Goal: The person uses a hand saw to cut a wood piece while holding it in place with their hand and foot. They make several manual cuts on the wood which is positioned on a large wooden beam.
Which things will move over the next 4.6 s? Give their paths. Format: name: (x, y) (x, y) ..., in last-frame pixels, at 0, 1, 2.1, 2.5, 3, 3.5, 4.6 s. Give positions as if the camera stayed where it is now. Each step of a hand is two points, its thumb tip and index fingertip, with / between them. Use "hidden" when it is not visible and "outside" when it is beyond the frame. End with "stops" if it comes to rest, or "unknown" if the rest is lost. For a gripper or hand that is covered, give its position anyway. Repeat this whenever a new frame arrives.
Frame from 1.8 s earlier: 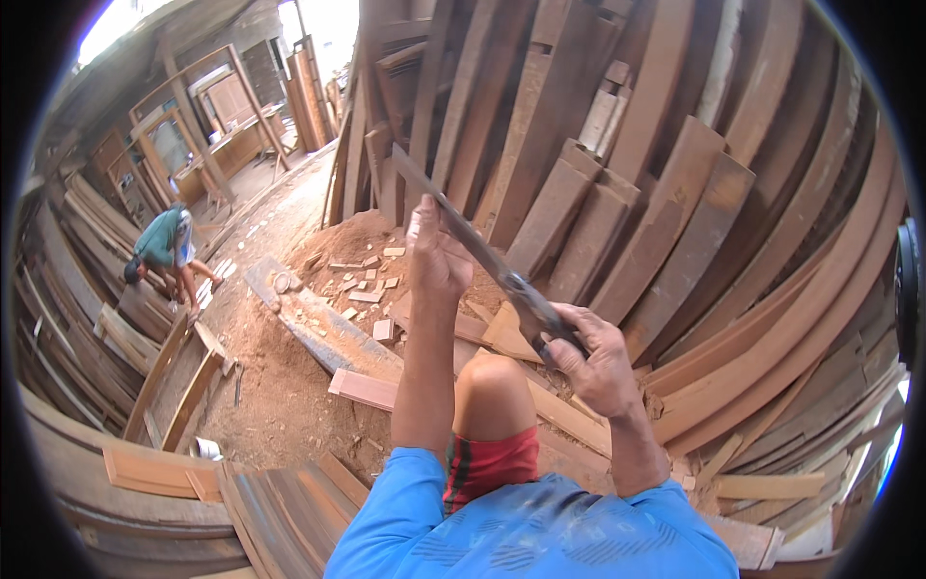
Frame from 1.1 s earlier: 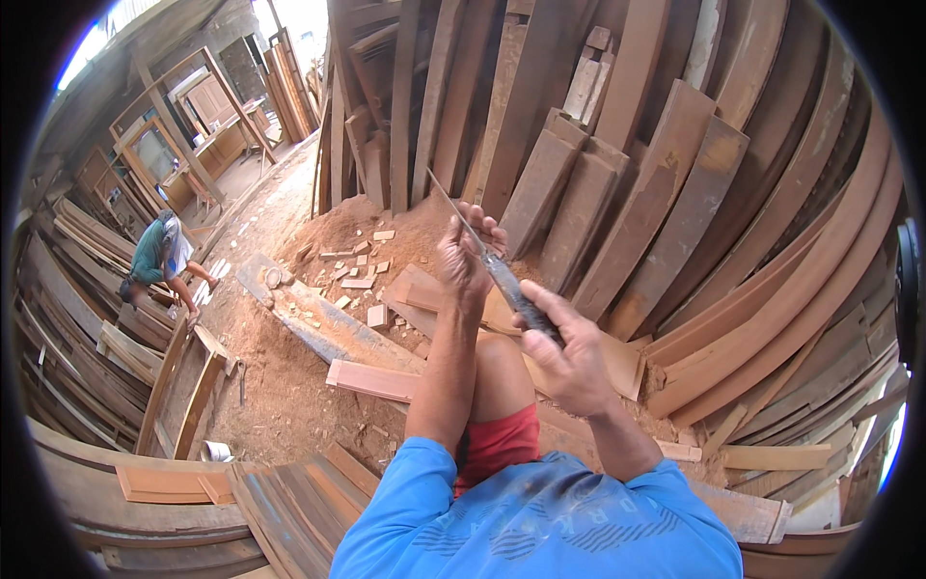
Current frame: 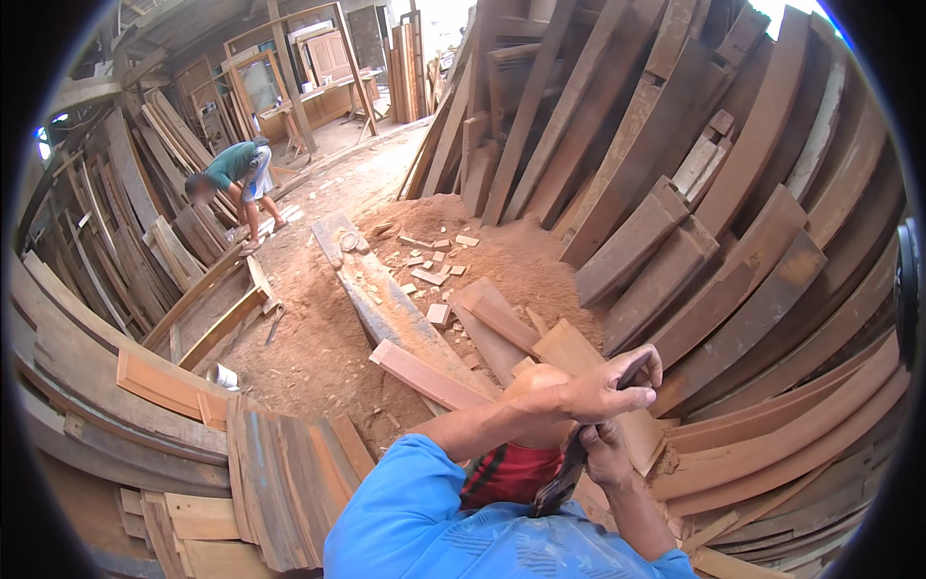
hand saw with black handle: (582, 439) (594, 402) (577, 355) (599, 361) (591, 360) (580, 350) (572, 338)
left hand: (655, 401)/(653, 382) (615, 332)/(630, 314) (547, 252)/(562, 274) (600, 275)/(605, 296) (592, 273)/(596, 297) (541, 256)/(556, 273) (539, 266)/(562, 281)
right hand: (587, 429)/(573, 436) (592, 436)/(584, 421) (589, 438)/(606, 395) (593, 372)/(604, 368) (587, 371)/(593, 372) (586, 430)/(611, 385) (593, 418)/(608, 376)

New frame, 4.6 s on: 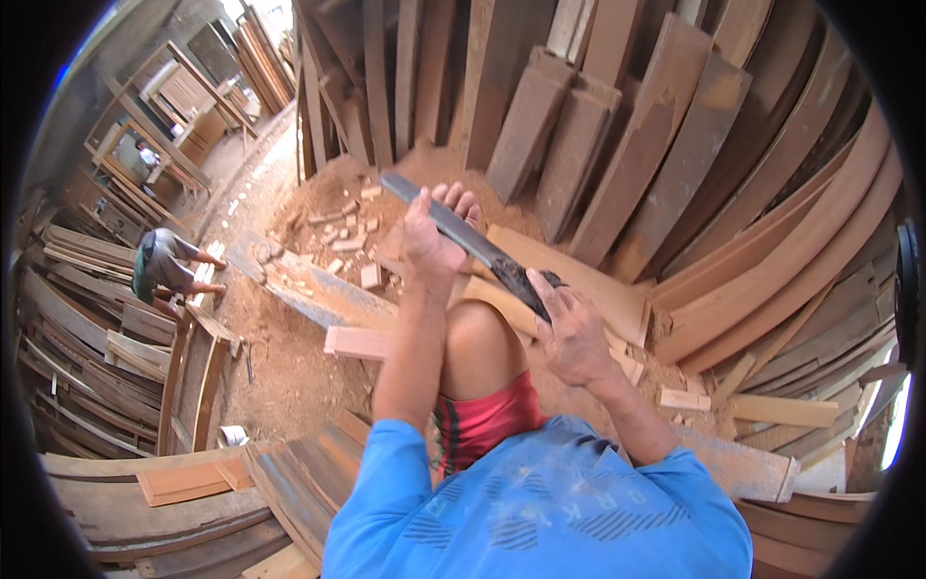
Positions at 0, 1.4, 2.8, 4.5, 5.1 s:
hand saw with black handle: (479, 248) (534, 332) (525, 339) stops
pinkish grooved wood plank: (378, 345) (411, 388) stops
left hand: (414, 188)/(445, 192) (499, 368)/(497, 359) stops
right hand: (540, 324)/(534, 273) (567, 349)/(563, 341) (553, 359)/(550, 354) stops

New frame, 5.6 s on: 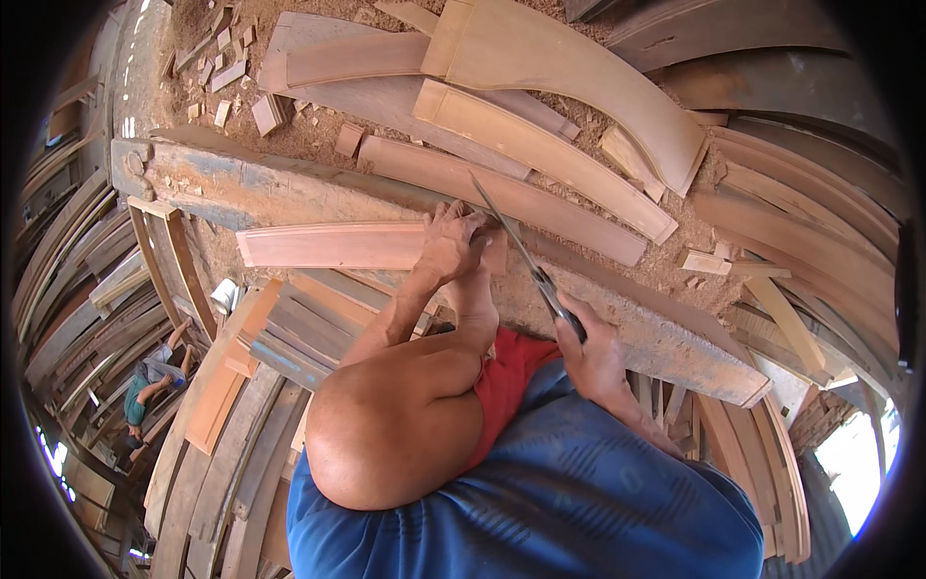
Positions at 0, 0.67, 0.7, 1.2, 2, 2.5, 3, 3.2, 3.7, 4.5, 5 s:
hand saw with black handle: (528, 261) (518, 229) (519, 231) (516, 231) (539, 273) (540, 276) (520, 246) (539, 273) (533, 265) (534, 270) (534, 279)
left hand: (487, 243)/(488, 223) (487, 242)/(488, 219) (487, 243)/(488, 220) (487, 244)/(490, 224) (486, 239)/(484, 219) (482, 245)/(481, 226) (484, 245)/(487, 226) (483, 241)/(485, 225) (483, 239)/(483, 219) (486, 247)/(482, 223) (472, 242)/(466, 223)
right hand: (563, 318)/(563, 293) (553, 291)/(552, 261) (557, 299)/(556, 267) (549, 288)/(547, 257) (575, 335)/(572, 306) (574, 341)/(572, 311) (560, 315)/(555, 284) (577, 333)/(573, 302) (569, 328)/(567, 296) (569, 333)/(566, 306) (567, 341)/(565, 308)

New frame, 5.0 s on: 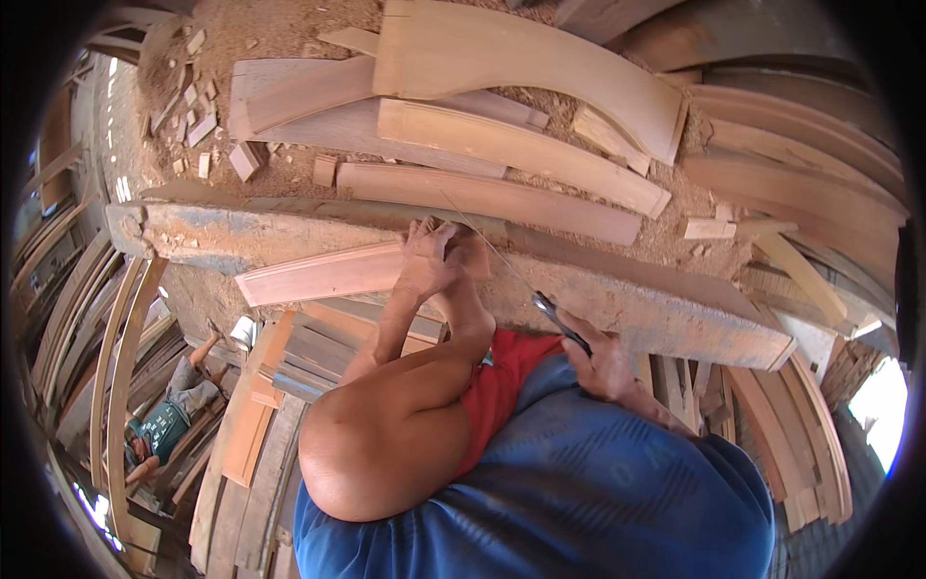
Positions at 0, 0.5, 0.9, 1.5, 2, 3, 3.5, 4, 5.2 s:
hand saw with black handle: (518, 281) (522, 282) (518, 278) (484, 239) (485, 238) (508, 269) (483, 241) (489, 248) (555, 212)
left hand: (457, 250)/(449, 233) (454, 249)/(447, 231) (453, 250)/(448, 231) (456, 246)/(451, 232) (456, 241)/(451, 228) (451, 246)/(444, 228) (454, 249)/(444, 234) (448, 247)/(443, 230) (389, 269)/(374, 236)
right hand: (561, 338)/(555, 305) (559, 339)/(553, 306) (554, 337)/(549, 304) (535, 313)/(527, 282) (527, 300)/(520, 267) (548, 322)/(541, 292) (533, 305)/(525, 274) (530, 307)/(523, 276) (594, 285)/(593, 248)

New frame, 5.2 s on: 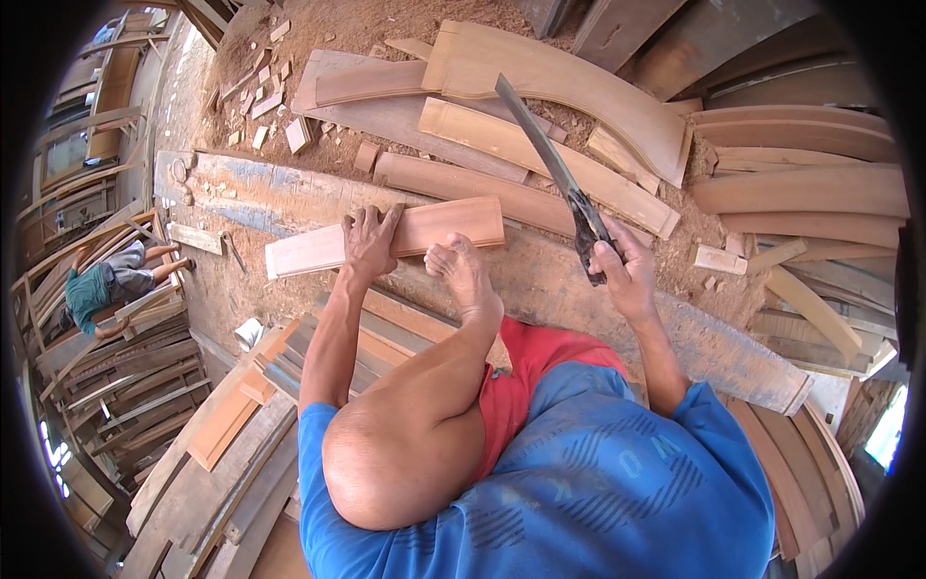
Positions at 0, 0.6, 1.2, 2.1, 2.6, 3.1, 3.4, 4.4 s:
hand saw with black handle: (560, 175) (558, 183) (542, 189) (542, 210) (544, 221) (527, 223) (521, 220) (511, 213)
left hand: (406, 242)/(399, 204) (396, 250)/(393, 224) (412, 223)/(402, 204) (504, 253)/(500, 220) (492, 236)/(494, 211) (476, 236)/(481, 222) (478, 234)/(487, 220) (478, 242)/(488, 220)
right hand: (597, 243)/(596, 215) (597, 247)/(597, 218) (580, 249)/(582, 219) (580, 273)/(579, 242) (588, 280)/(586, 252) (579, 272)/(573, 247) (566, 265)/(560, 241) (554, 260)/(549, 240)

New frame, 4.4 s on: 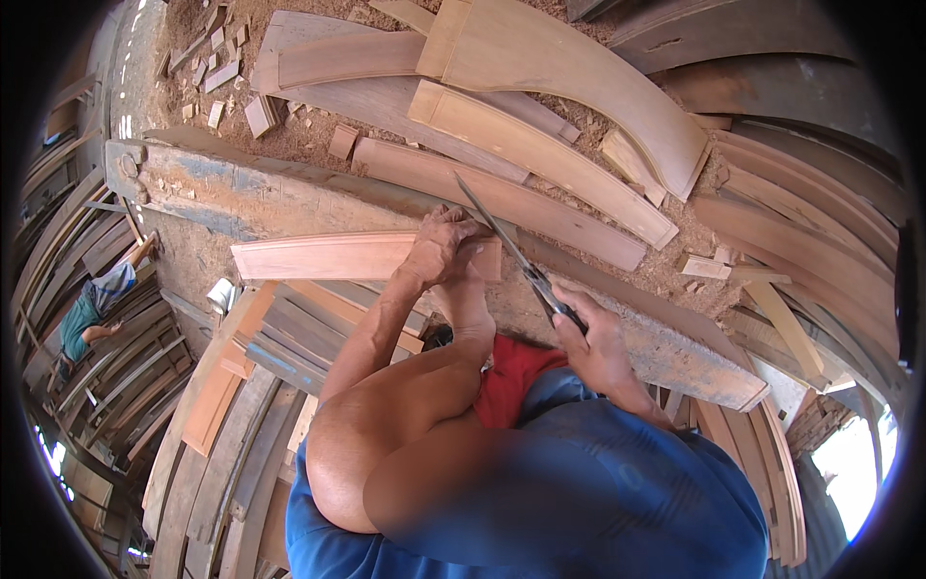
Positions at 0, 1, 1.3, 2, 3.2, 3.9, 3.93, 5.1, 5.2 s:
hand saw with black handle: (519, 256) (523, 270) (526, 275) (505, 236) (538, 292) (501, 241) (503, 241) (509, 249) (535, 288)
left hand: (473, 256)/(484, 231) (475, 247)/(484, 232) (474, 248)/(483, 233) (477, 247)/(481, 232) (472, 254)/(482, 228) (457, 257)/(465, 236) (458, 256)/(464, 235) (469, 250)/(478, 231) (470, 248)/(477, 228)
right hand: (560, 320)/(556, 292) (559, 330)/(558, 303) (561, 335)/(560, 309) (545, 297)/(547, 271) (572, 353)/(570, 325) (540, 308)/(535, 280) (540, 306)/(535, 278) (551, 314)/(551, 284) (570, 342)/(569, 313)

